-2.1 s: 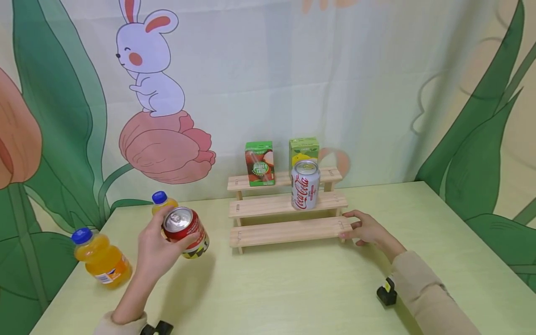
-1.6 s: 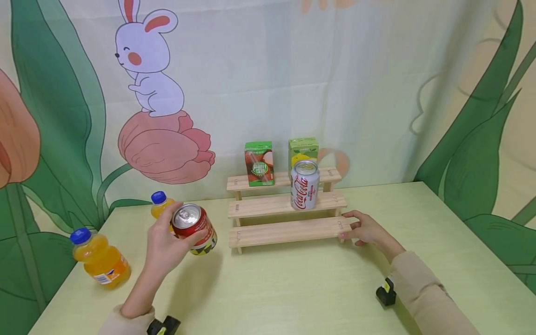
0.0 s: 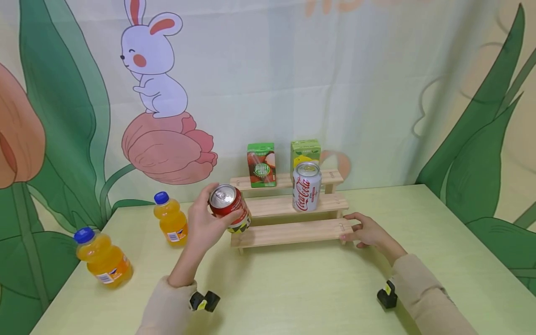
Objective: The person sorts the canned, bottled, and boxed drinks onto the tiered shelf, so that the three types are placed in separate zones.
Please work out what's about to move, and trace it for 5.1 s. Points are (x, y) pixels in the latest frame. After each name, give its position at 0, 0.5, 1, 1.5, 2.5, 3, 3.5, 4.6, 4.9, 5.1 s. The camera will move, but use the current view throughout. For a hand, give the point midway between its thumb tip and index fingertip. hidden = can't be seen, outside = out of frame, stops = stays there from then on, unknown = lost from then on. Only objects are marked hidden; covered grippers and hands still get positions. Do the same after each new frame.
red Coca-Cola can: (231, 208) (238, 206) (247, 200) (255, 195) (260, 193) stops
left hand: (233, 195) (240, 192) (251, 187) (258, 183) (262, 180) (264, 178) (264, 177) (256, 182) (252, 186) (249, 188)

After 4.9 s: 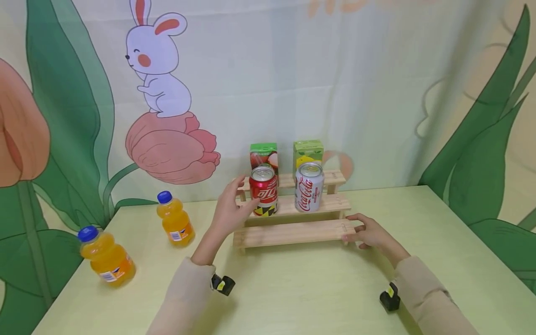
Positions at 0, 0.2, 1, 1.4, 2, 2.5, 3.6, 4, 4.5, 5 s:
left hand: (254, 185) (252, 187) (240, 198) (234, 202) (217, 204) (195, 205) (174, 204) (178, 202) (180, 200) (183, 202)

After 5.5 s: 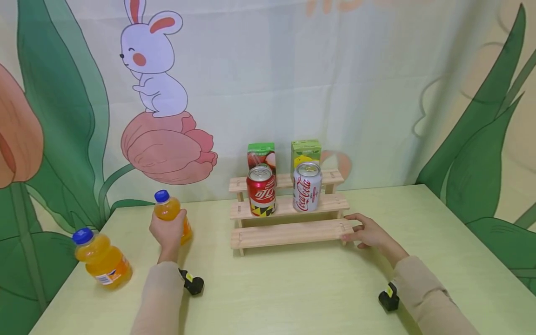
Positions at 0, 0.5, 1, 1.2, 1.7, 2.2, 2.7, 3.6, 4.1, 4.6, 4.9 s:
orange soda bottle with blue cap: (173, 219) (172, 218) (168, 212) (168, 212) (171, 214) (174, 215) (179, 216) (193, 219) (200, 219) (206, 221) (209, 222)
left hand: (181, 204) (180, 201) (176, 195) (177, 195) (180, 196) (185, 197) (191, 198) (206, 201) (213, 201) (221, 205) (224, 206)

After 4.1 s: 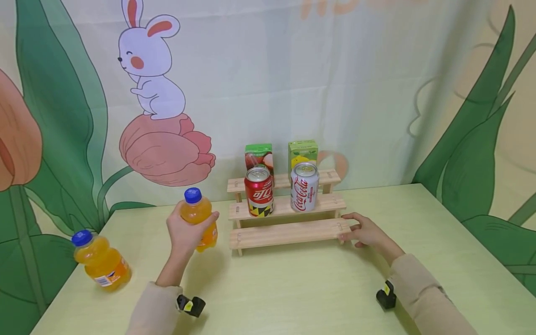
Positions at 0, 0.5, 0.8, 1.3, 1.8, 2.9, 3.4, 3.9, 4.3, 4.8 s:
orange soda bottle with blue cap: (198, 220) (204, 222) (207, 223) (215, 226) (224, 227) (236, 232) (247, 231) (255, 229) (260, 226) (268, 224)
left hand: (212, 202) (219, 206) (222, 207) (229, 209) (238, 211) (251, 217) (261, 216) (268, 213) (274, 211) (280, 209)

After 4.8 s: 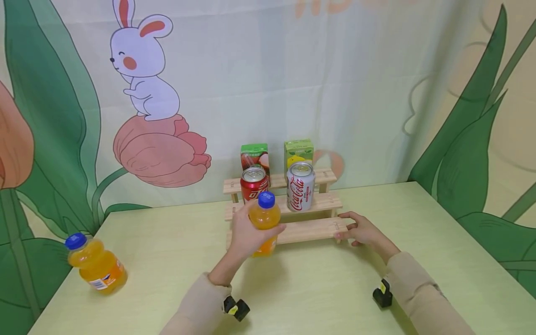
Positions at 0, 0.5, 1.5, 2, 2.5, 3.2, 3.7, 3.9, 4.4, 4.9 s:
orange soda bottle with blue cap: (265, 224) (270, 222) (280, 218) (282, 216) (283, 214) (285, 211) stops
left hand: (276, 209) (282, 207) (290, 206) (291, 203) (291, 199) (292, 197) (292, 197) (292, 198) (288, 201) (286, 208)

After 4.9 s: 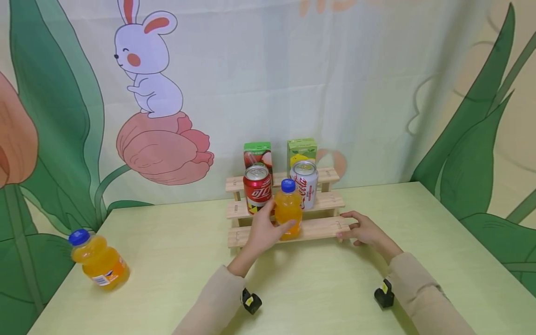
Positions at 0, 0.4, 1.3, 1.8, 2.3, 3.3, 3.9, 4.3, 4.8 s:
orange soda bottle with blue cap: (288, 209) (290, 210) (291, 209) (294, 209) (305, 211) (310, 210) stops
left hand: (289, 206) (290, 207) (274, 213) (285, 214) (295, 215) (279, 218) (258, 223) (243, 226) (224, 235)

